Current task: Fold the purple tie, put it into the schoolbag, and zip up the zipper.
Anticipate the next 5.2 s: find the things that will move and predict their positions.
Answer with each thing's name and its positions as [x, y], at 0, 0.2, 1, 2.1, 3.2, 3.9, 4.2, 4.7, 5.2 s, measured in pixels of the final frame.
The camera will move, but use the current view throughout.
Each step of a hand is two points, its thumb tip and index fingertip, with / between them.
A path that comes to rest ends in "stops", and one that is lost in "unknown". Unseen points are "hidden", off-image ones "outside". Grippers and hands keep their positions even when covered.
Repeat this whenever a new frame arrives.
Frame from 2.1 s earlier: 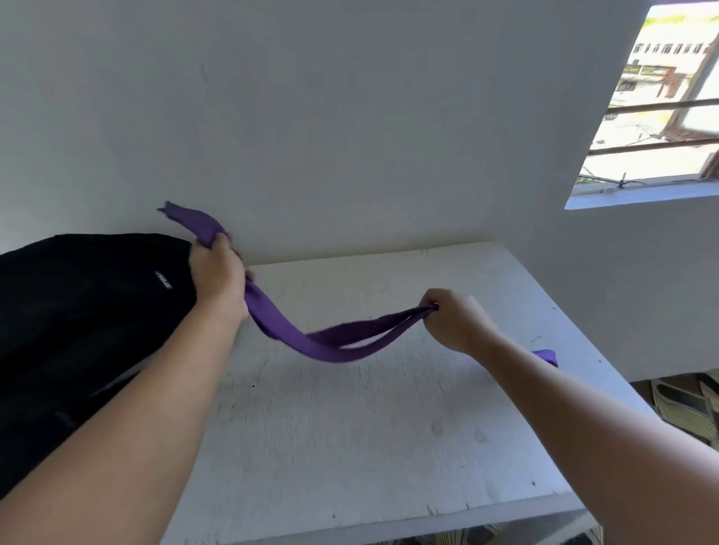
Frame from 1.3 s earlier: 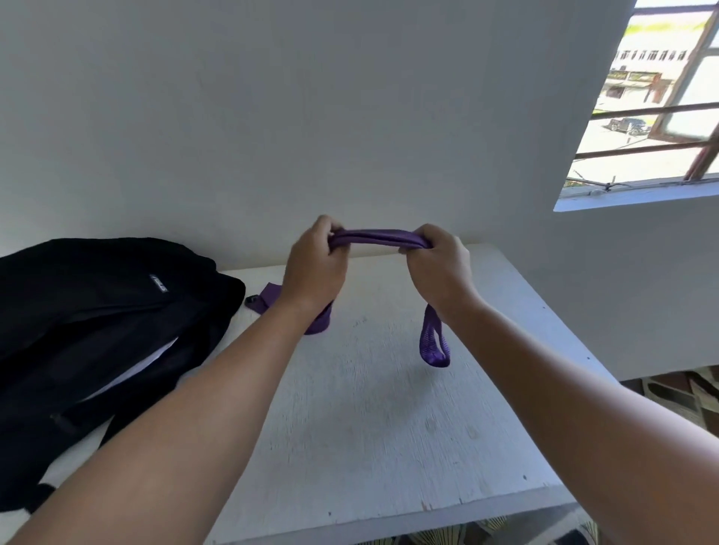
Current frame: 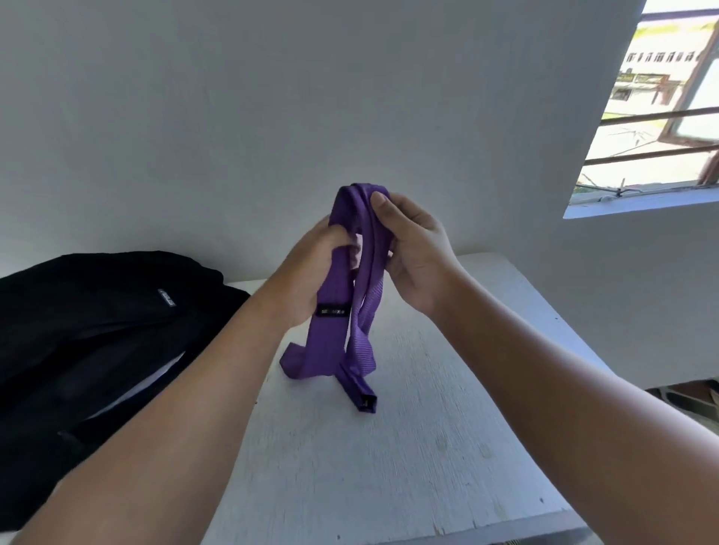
purple tie: [354, 281] [351, 274] [366, 269] [348, 280] [283, 307] [122, 404] [118, 333] hidden hidden
black backpack: [95, 348] [95, 348] [95, 348] [95, 348] [95, 348] [15, 361] outside [15, 359] [28, 363]
left hand: [360, 241]/[369, 231] [328, 195]/[344, 188] [369, 266]/[376, 241] [330, 250]/[349, 229] [263, 264]/[278, 236] [41, 325]/[37, 331] [27, 313]/[13, 331] [66, 359]/[42, 346] outside
right hand: [373, 203]/[361, 203] [354, 224]/[345, 225] [366, 211]/[358, 210] [364, 257]/[355, 253] [286, 286]/[273, 286] [99, 384]/[112, 404] [134, 309]/[130, 305] [100, 326]/[99, 329] outside

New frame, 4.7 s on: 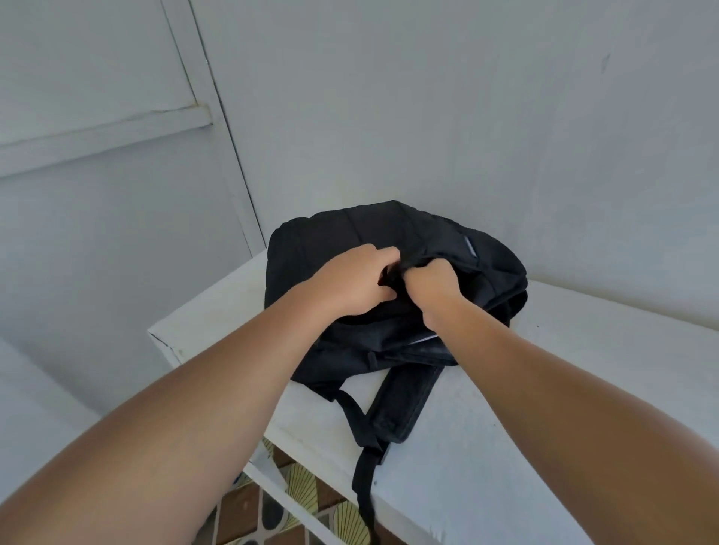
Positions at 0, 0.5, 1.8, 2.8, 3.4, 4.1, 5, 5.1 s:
black backpack: [393, 287] [399, 291] [400, 294] [393, 288] [370, 291] [385, 293] [379, 329] [379, 328]
left hand: [395, 293]/[388, 277] [297, 309]/[311, 301] [358, 310]/[350, 304] [335, 352]/[338, 343] [309, 349]/[312, 327] [414, 376]/[420, 358] [386, 416]/[371, 408] [396, 407]/[382, 404]
right hand: [413, 273]/[408, 275] [304, 334]/[333, 325] [492, 302]/[504, 306] [483, 334]/[480, 344] [402, 372]/[412, 387] [488, 349]/[497, 364] [419, 372]/[441, 385] [418, 393]/[444, 403]

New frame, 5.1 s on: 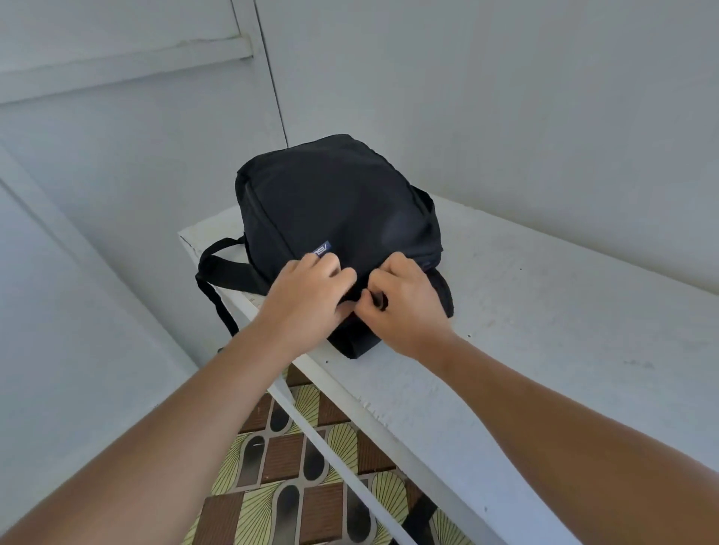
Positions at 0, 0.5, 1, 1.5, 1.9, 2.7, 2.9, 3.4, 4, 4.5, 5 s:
black backpack: [337, 225] [339, 224] [319, 238] [316, 238] [316, 232] [319, 242] [320, 245] [416, 272] [446, 280] [429, 274] [444, 275]
left hand: [350, 300]/[336, 293] [372, 301]/[355, 287] [363, 313]/[347, 311] [389, 289]/[381, 284] [392, 284]/[383, 290] [230, 237]/[211, 252] [243, 263]/[245, 286] [407, 311]/[402, 336] [437, 209]/[418, 216] [468, 178]/[454, 174] [520, 192]/[501, 196]
right hand: [369, 290]/[390, 302] [437, 265]/[450, 276] [394, 302]/[406, 313] [414, 279]/[418, 289] [414, 238]/[415, 247] [400, 209]/[404, 231] [394, 234]/[403, 248] [515, 222]/[515, 228] [591, 229]/[590, 238] [483, 315]/[489, 391] [483, 286]/[480, 346]

